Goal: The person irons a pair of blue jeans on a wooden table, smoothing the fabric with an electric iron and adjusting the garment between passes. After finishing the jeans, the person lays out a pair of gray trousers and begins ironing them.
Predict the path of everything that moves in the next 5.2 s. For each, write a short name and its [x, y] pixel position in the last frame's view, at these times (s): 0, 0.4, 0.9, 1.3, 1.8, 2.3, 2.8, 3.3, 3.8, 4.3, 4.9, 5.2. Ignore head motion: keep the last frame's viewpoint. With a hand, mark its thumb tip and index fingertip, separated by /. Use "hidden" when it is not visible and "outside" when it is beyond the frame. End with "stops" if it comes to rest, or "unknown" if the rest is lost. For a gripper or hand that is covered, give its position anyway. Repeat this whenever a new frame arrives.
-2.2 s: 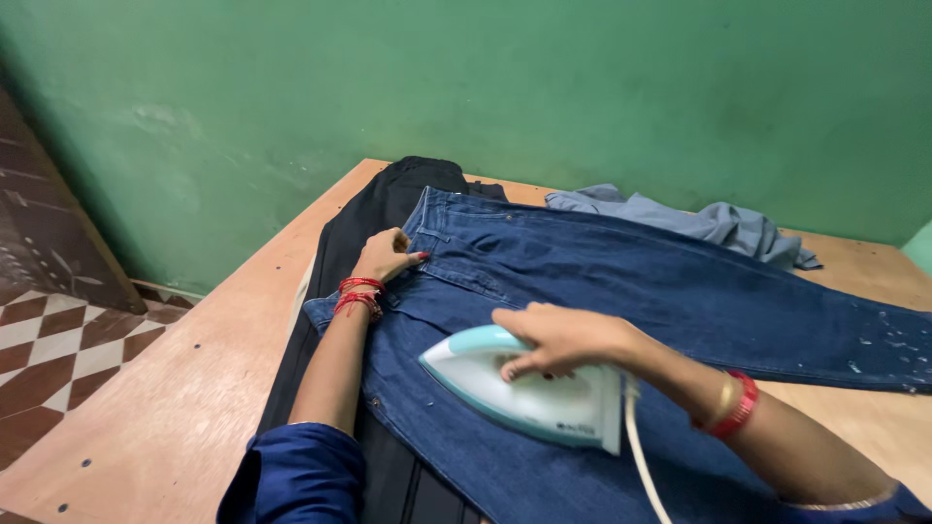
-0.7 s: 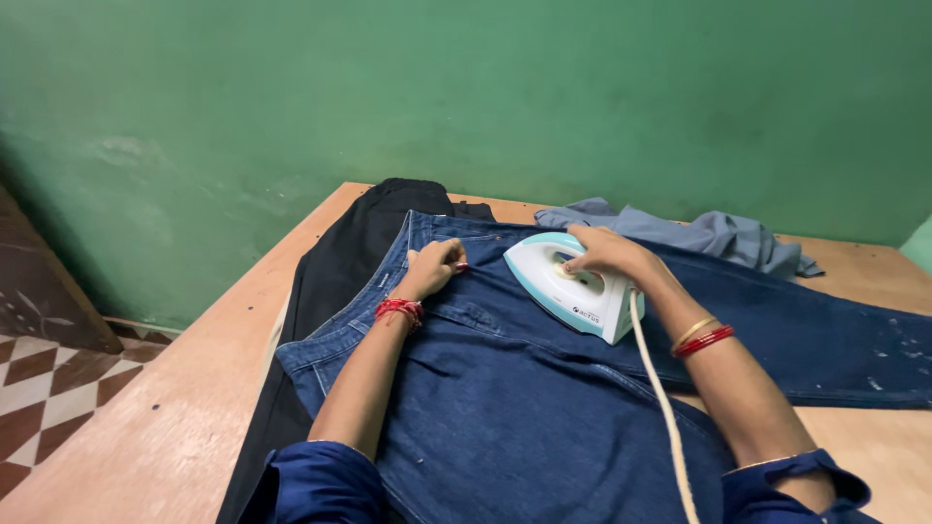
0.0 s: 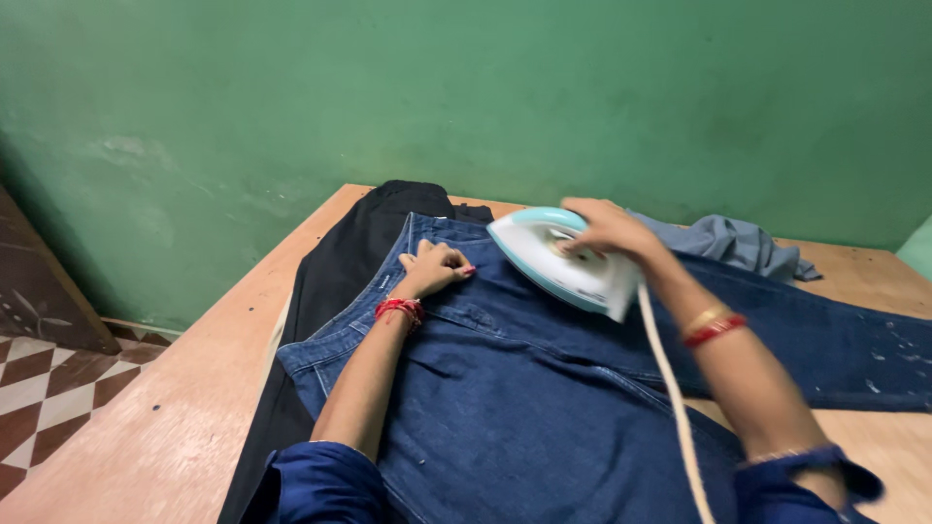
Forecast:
white and teal electric iron: [568, 263] [549, 272] [627, 308] [683, 320] [601, 299] [624, 302] [747, 337] [741, 330] [732, 312] [827, 330] [795, 319] [921, 339]
left hand: [472, 276]/[467, 274] [447, 265]/[441, 256] [432, 256]/[435, 254] [474, 279]/[477, 271] [479, 285]/[481, 272] [455, 266]/[463, 258] [461, 264]/[468, 260] [552, 315]/[556, 285] [560, 326]/[548, 280] [558, 322]/[547, 276] [554, 320]/[530, 271] [553, 320]/[531, 272]
right hand: [560, 252]/[567, 229] [546, 259]/[551, 230] [630, 301]/[624, 273] [688, 315]/[680, 295] [598, 289]/[593, 273] [621, 288]/[621, 263] [755, 325]/[758, 301] [746, 321]/[747, 298] [730, 309]/[741, 283] [832, 326]/[863, 318] [816, 311]/[802, 297] [931, 331]/outside

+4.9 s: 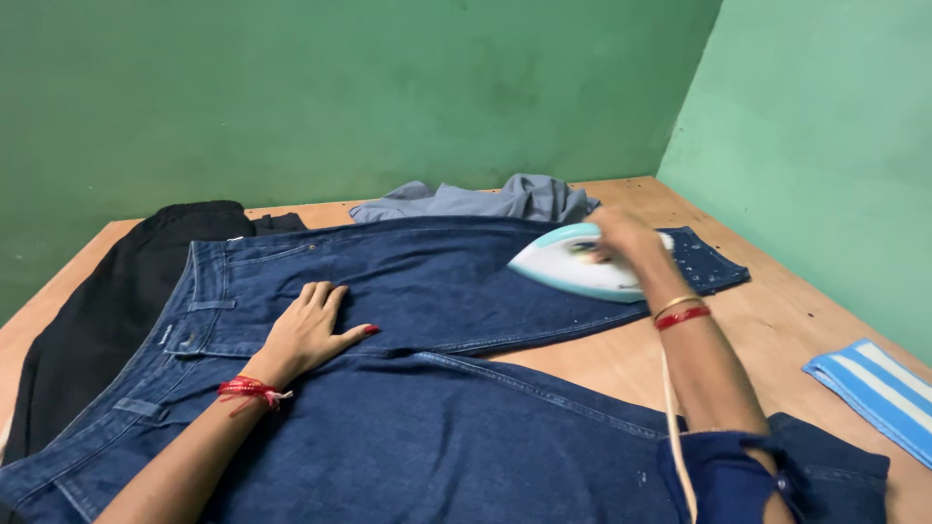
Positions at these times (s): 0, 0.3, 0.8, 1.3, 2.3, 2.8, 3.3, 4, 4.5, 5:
white and teal electric iron: [584, 263] [670, 254] [665, 252] [503, 300] [610, 255] [655, 251] [684, 266] [709, 282] [669, 271] [675, 269]
right hand: [596, 253]/[585, 243] [675, 245]/[692, 223] [683, 250]/[685, 224] [513, 285]/[504, 270] [636, 242]/[633, 228] [674, 225]/[681, 220] [677, 247]/[696, 228] [707, 262]/[725, 243] [664, 235]/[676, 239] [669, 242]/[683, 241]

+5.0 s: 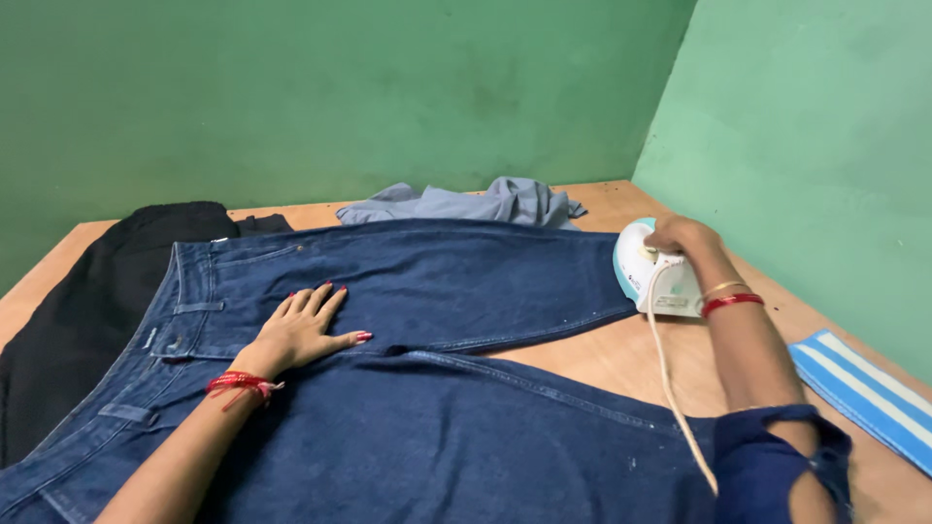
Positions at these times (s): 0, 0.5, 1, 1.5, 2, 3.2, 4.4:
white and teal electric iron: [655, 268] [585, 265] [624, 270] [642, 264] [667, 268] [597, 279] [854, 393]
left hand: [364, 340]/[341, 288] [364, 343]/[340, 290] [360, 341]/[339, 289] [364, 342]/[343, 289] [363, 345]/[355, 300] [358, 347]/[344, 293] outside
right hand: [649, 243]/[662, 242] [577, 226]/[589, 233] [630, 218]/[635, 218] [641, 237]/[650, 221] [678, 243]/[676, 228] [604, 269]/[590, 247] [900, 366]/outside

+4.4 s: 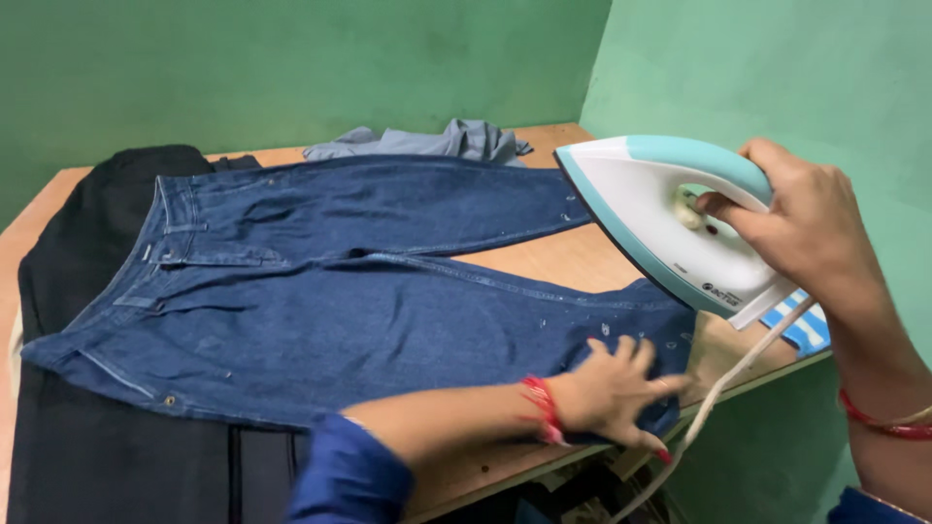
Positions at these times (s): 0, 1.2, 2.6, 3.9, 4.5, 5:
white and teal electric iron: [680, 226] [757, 252] [465, 315] [433, 324] [656, 336] [698, 218]
left hand: [650, 448]/[683, 378] [576, 214]/[563, 197] [250, 317]/[263, 287] [308, 340]/[303, 298] [306, 336]/[294, 290] [291, 324]/[301, 299]
right hand: [704, 200]/[732, 187] [792, 228]/[822, 212] [436, 306]/[457, 279] [418, 325]/[418, 287] [649, 331]/[660, 298] [700, 207]/[722, 187]

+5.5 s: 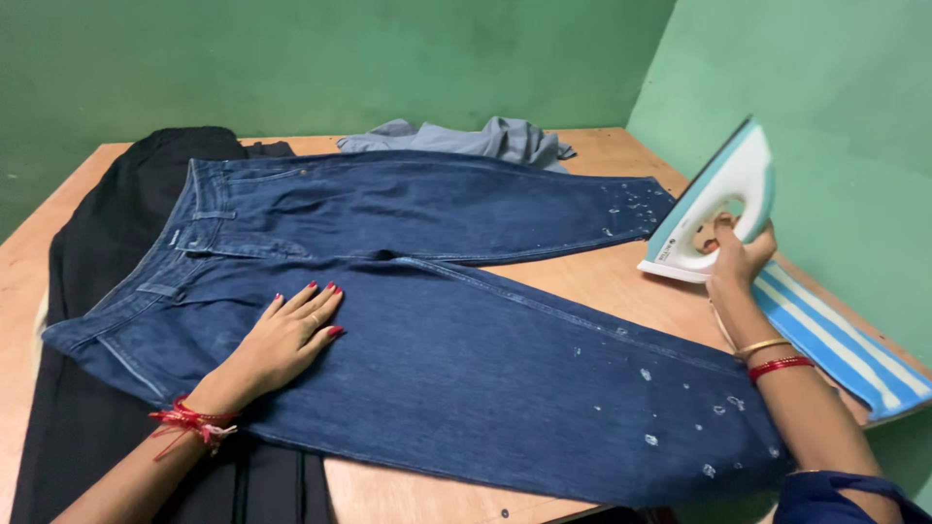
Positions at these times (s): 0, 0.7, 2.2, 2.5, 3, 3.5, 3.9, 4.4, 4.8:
white and teal electric iron: [714, 207] [722, 232] [693, 261] stops
blue jeans: [376, 261] [376, 261] [436, 212] [425, 220] [424, 221] [427, 188] [453, 206] [419, 116] [386, 170]
left hand: [336, 333]/[337, 293] [147, 417]/[212, 322] [220, 139]/[225, 133] [218, 154]/[222, 144] [258, 174]/[227, 149] [255, 172]/[280, 137] [260, 181]/[263, 153] [150, 73]/[133, 52] [30, 93]/outside
right hand: [720, 214]/[735, 214] [692, 291]/[715, 260] [539, 171]/[537, 165] [545, 163]/[540, 152] [525, 183]/[533, 167] [548, 84]/[539, 62] [597, 75]/[593, 47] [626, 58]/[623, 35] [680, 46]/[677, 34]

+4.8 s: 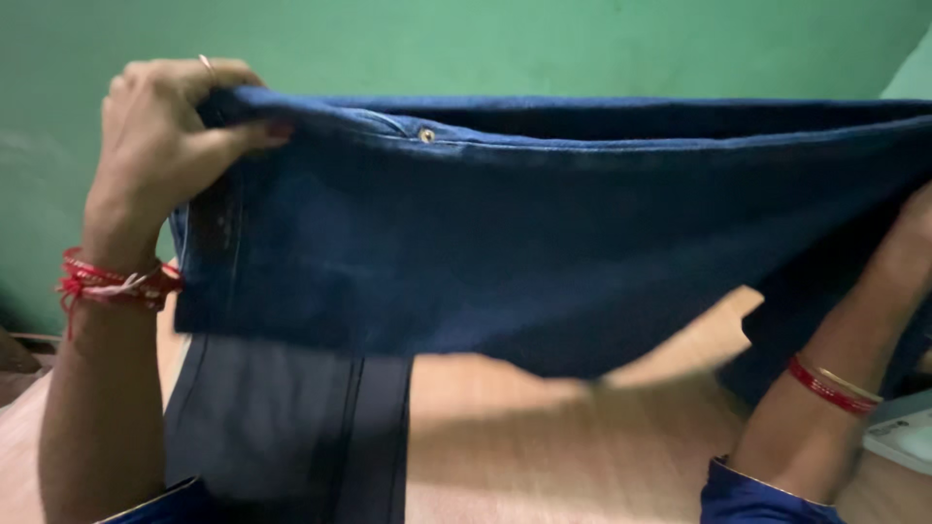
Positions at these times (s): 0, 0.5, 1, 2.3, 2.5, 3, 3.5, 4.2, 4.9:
blue jeans: [532, 233] [530, 325] [523, 318] [543, 340] stops
left hand: [285, 140]/[259, 94] [342, 278]/[321, 268] [313, 274]/[298, 276] [324, 315]/[328, 288] [441, 380]/[436, 318] [431, 351]/[433, 328] [405, 335]/[393, 292] [392, 326]/[391, 292] [377, 325]/[377, 287]
right hand: [905, 145]/[902, 131] [632, 240]/[642, 210] [560, 347]/[537, 307] [577, 422]/[564, 396] [550, 386]/[533, 343] [498, 373]/[480, 337] [587, 302]/[599, 278] [574, 279]/[576, 254] [479, 438]/[447, 388]

